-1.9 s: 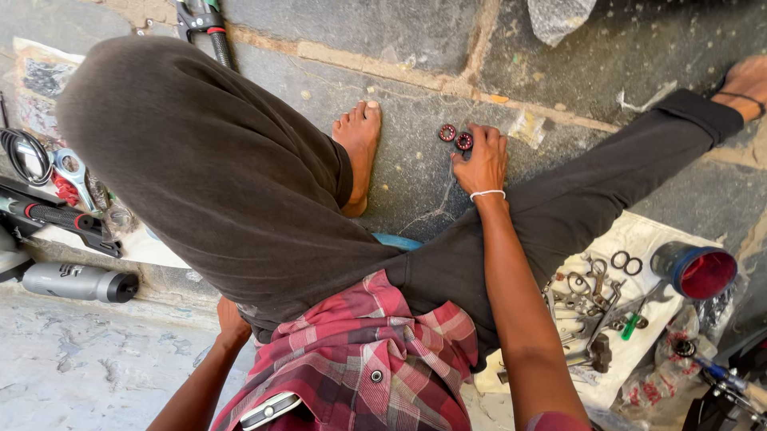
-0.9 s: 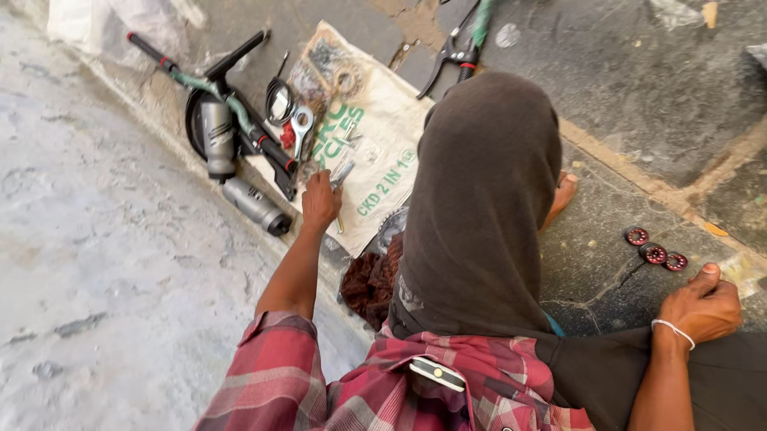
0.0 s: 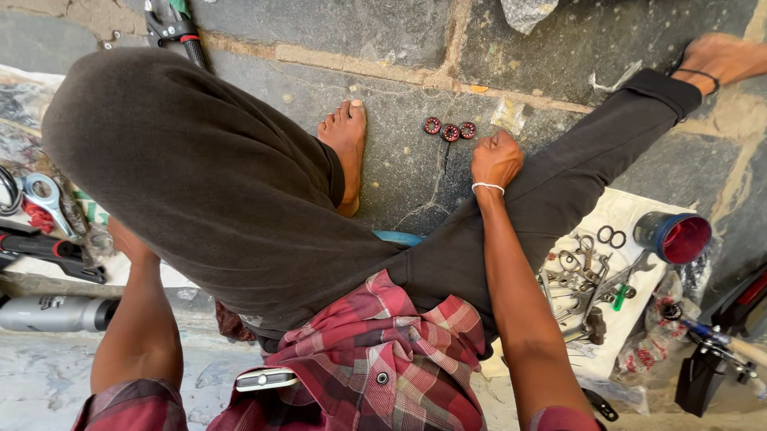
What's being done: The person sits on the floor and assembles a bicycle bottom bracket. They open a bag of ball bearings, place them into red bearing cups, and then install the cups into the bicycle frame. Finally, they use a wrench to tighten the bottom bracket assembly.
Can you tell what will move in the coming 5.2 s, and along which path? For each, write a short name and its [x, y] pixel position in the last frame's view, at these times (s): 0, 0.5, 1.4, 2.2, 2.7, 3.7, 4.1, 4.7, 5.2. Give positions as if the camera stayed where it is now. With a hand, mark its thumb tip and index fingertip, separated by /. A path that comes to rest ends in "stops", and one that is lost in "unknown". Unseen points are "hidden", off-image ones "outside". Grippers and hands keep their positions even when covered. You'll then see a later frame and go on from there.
black bearing cup with red inside: hidden hidden [453, 188] [683, 44] hidden hidden hidden hidden hidden
left hand: [148, 197]/[142, 212] [166, 214]/[155, 187] outside outside outside outside unknown
right hand: [485, 136]/[491, 143] [455, 150]/[462, 133] [459, 185]/[456, 176] [693, 47]/[729, 9] unknown

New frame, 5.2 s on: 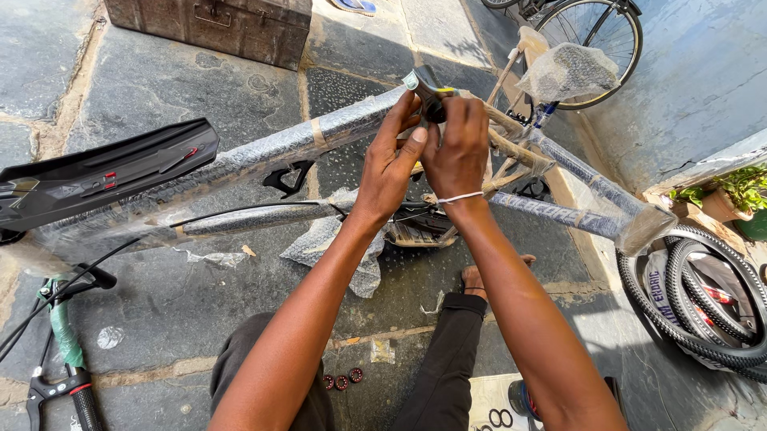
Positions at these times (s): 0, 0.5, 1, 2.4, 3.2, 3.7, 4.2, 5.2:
silver two-armed bottom bracket tool: [429, 89] [434, 86] [427, 86] [431, 87] [437, 91] [445, 92] stops
left hand: [424, 130]/[407, 90] [425, 131]/[410, 89] [420, 132]/[405, 87] [423, 137]/[414, 86] [399, 136]/[396, 123] [392, 139]/[387, 131] [392, 141]/[395, 139] [390, 139]/[395, 140]
right hand: [436, 121]/[447, 105] [440, 109]/[461, 102] [453, 104]/[447, 115] [436, 118]/[455, 103] [427, 117]/[449, 103] [430, 112]/[451, 106] [464, 91]/[433, 112] [462, 94]/[435, 125]

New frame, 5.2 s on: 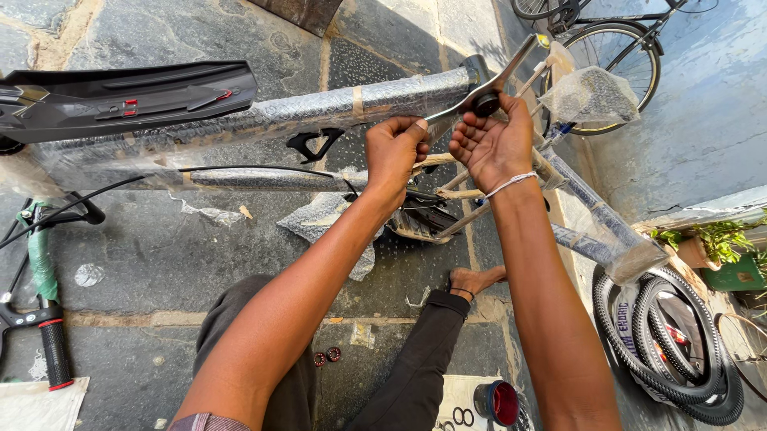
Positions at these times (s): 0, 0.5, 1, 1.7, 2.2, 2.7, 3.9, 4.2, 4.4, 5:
left hand: [422, 124]/[426, 126] [424, 122]/[422, 126] [422, 119]/[421, 122] [422, 116]/[420, 119] [422, 114]/[411, 122] [419, 117]/[411, 125] [421, 113]/[412, 120] stops
right hand: [505, 94]/[471, 119] [476, 106]/[498, 105] [478, 115]/[493, 97] [474, 104]/[491, 98] [474, 102]/[499, 94] [504, 91]/[488, 97] [504, 91]/[477, 113] [486, 95]/[475, 104] [474, 100]/[498, 99] [480, 100]/[503, 95]

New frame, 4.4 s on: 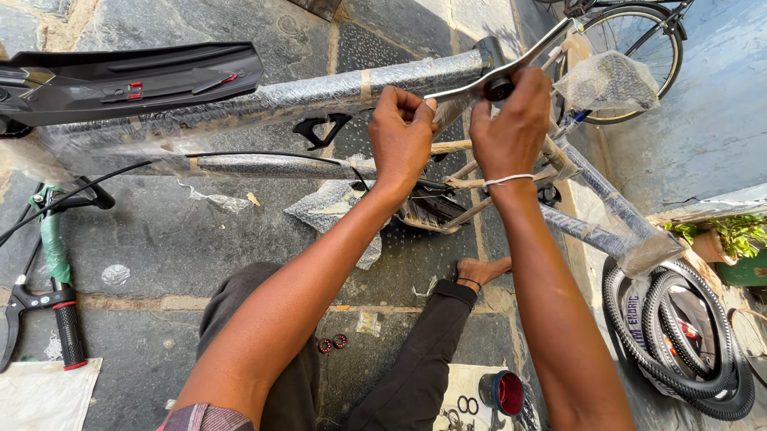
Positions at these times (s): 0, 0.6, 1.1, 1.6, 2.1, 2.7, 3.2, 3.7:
right hand: [486, 92]/[511, 91] [493, 91]/[517, 86] [484, 93]/[512, 87] [492, 90]/[518, 91] [513, 90]/[512, 92] [498, 80]/[513, 83] [497, 86]/[513, 88] [497, 87]/[514, 92]

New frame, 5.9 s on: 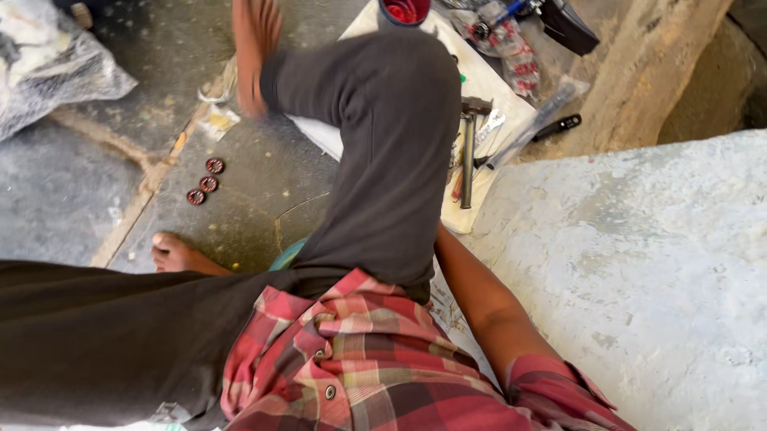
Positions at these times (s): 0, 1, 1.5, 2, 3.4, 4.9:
large dark double-ended spanner: hidden [427, 89] [409, 129] [377, 80] outside outside
right hand: [392, 187]/[395, 182] [417, 114]/[432, 118] [403, 147]/[405, 141] [375, 58]/[372, 81] outside unknown

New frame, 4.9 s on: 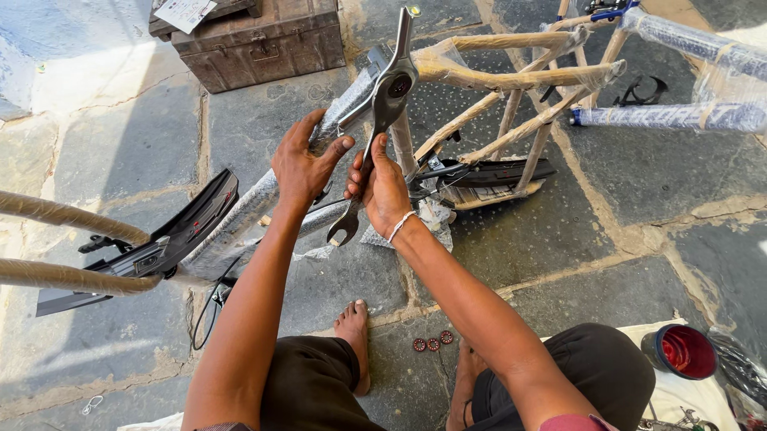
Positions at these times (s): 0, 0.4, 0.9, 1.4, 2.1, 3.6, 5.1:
silver two-armed bottom bracket tool: [395, 72] [395, 72] [395, 72] [389, 89] [399, 80] [412, 91] [399, 88]
black bearing cup with red inside: [399, 86] [398, 87] [395, 92] [395, 92] [409, 84] [419, 97] [403, 99]
large dark double-ended spanner: [369, 162] [482, 103] [525, 107] [491, 126] [458, 50] [452, 145] [409, 163]
left hand: [355, 143]/[324, 114] [357, 145]/[325, 115] [347, 137]/[322, 115] [387, 116]/[338, 52] [354, 114]/[343, 108] [361, 139]/[350, 154] [353, 140]/[346, 157]
right hand: [388, 137]/[361, 167] [444, 109]/[465, 115] [468, 95]/[506, 105] [449, 128]/[487, 140] [451, 60]/[496, 28] [441, 135]/[457, 163] [411, 147]/[403, 178]

